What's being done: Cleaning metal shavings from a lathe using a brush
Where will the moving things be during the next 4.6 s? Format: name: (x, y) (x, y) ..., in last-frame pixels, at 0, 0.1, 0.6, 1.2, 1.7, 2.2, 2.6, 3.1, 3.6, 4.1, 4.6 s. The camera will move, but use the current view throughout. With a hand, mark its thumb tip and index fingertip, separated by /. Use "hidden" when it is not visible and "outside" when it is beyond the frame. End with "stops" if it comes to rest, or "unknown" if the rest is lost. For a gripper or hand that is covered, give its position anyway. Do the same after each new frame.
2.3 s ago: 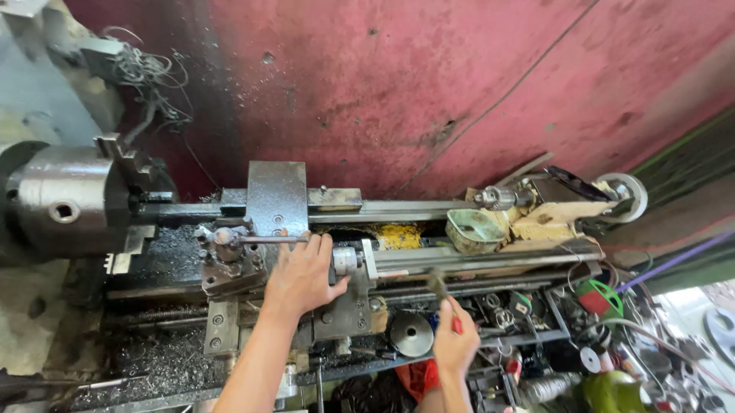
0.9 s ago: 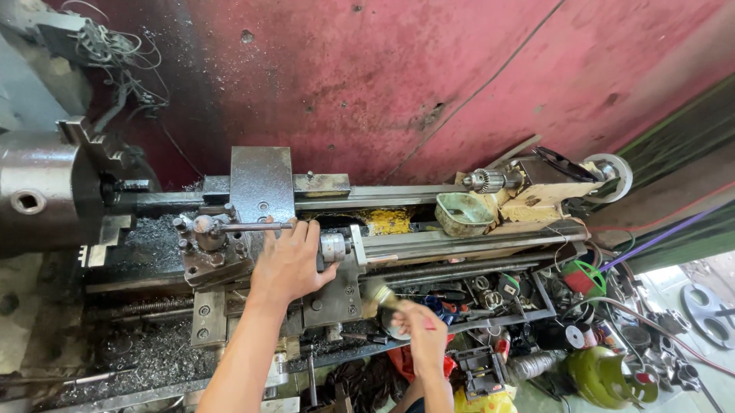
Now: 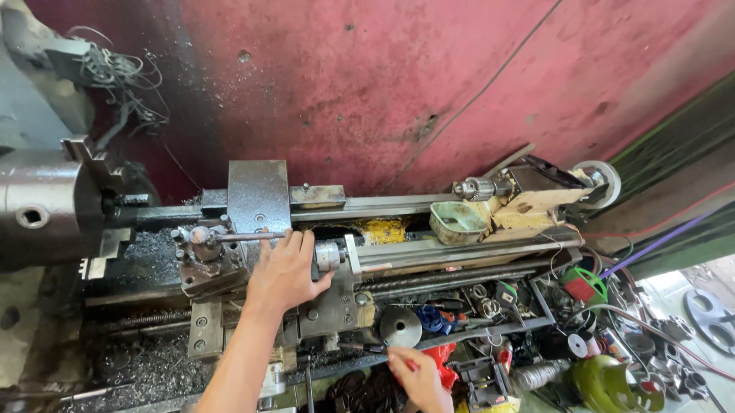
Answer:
red-handled paintbrush: (397, 354) (402, 360) (399, 361) (394, 347) (393, 347) (395, 360) (386, 342) (387, 338) (390, 340) (388, 347) (388, 341)

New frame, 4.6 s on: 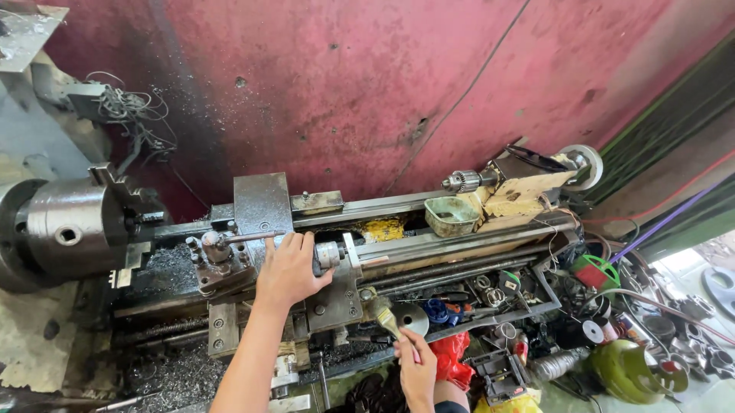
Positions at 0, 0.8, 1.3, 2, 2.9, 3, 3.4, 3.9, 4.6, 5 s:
red-handled paintbrush: (394, 329) (409, 338) (406, 294) (397, 293) (391, 297) (398, 291) (396, 293) (388, 296) (383, 295) (381, 306)
right hand: (403, 340)/(398, 330) (413, 343)/(409, 337) (408, 296)/(405, 295) (399, 296)/(396, 294) (396, 298)/(392, 299) (399, 295)/(396, 295) (398, 295)/(395, 294) (383, 301)/(385, 293) (384, 298)/(382, 294) (377, 308)/(375, 302)

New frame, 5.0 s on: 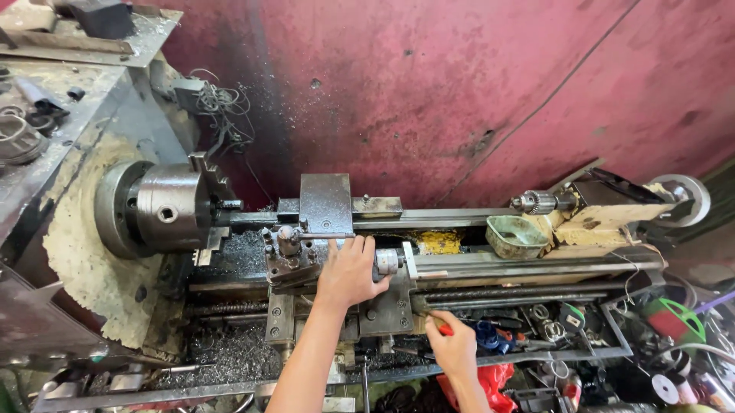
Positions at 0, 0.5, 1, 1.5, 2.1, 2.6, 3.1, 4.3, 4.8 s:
right hand: (429, 322)/(427, 315) (429, 318)/(426, 312) (427, 314)/(426, 310) (439, 308)/(436, 306) (432, 320)/(429, 319) (427, 312)/(423, 307) stops

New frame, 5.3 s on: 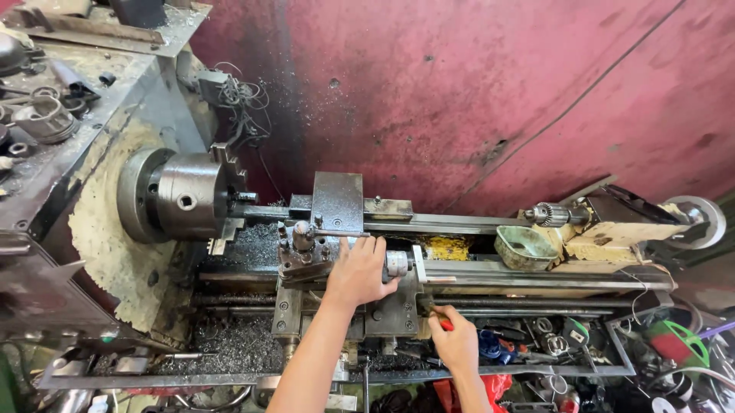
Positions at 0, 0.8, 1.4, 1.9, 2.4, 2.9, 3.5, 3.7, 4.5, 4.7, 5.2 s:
right hand: (433, 317)/(429, 311) (432, 321)/(428, 315) (437, 319)/(432, 316) (439, 321)/(435, 317) (441, 321)/(438, 319) (439, 323)/(434, 328) (433, 311)/(430, 311) (441, 320)/(436, 321) (443, 322)/(442, 324) (436, 322)/(431, 324) (447, 315)/(445, 311)

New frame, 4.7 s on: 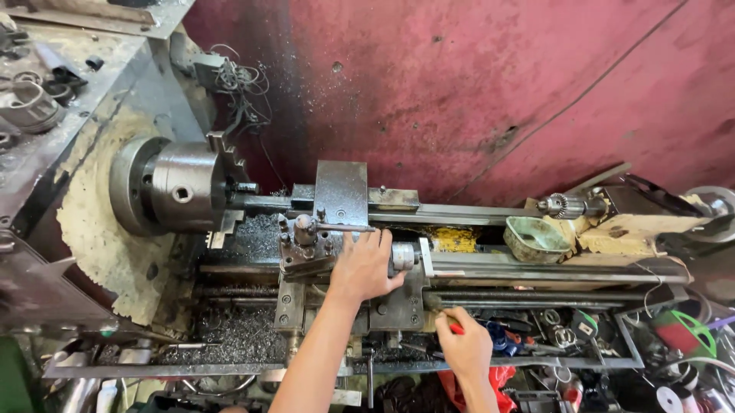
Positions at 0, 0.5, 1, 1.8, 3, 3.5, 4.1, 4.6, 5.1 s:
red-handled paintbrush: (444, 315) (456, 309) (451, 307) (451, 309) (463, 314) (454, 314) (460, 319) (467, 320) (435, 303)
right hand: (443, 318)/(438, 319) (454, 310)/(453, 306) (449, 310)/(447, 305) (453, 313)/(448, 308) (461, 315)/(462, 309) (456, 319)/(453, 311) (462, 321)/(458, 315) (469, 322)/(471, 317) (432, 309)/(431, 295)

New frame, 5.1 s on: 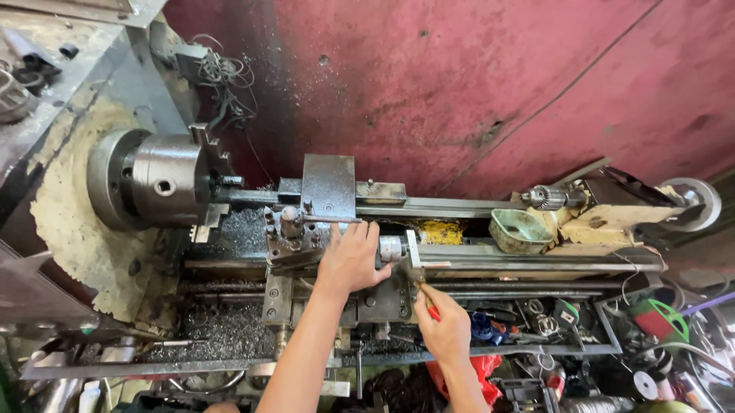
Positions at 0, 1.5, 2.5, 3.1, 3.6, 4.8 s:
red-handled paintbrush: (424, 293) (413, 283) (415, 320) (399, 283) (403, 305) (395, 318)
left hand: (396, 266)/(375, 225) (395, 265)/(375, 226) (400, 273)/(379, 219) (352, 213)/(330, 215) (370, 219)/(320, 229) (364, 221)/(320, 227)
right hand: (420, 298)/(419, 285) (407, 284)/(409, 271) (413, 328)/(411, 313) (390, 284)/(393, 273) (399, 310)/(399, 296) (389, 327)/(390, 311)

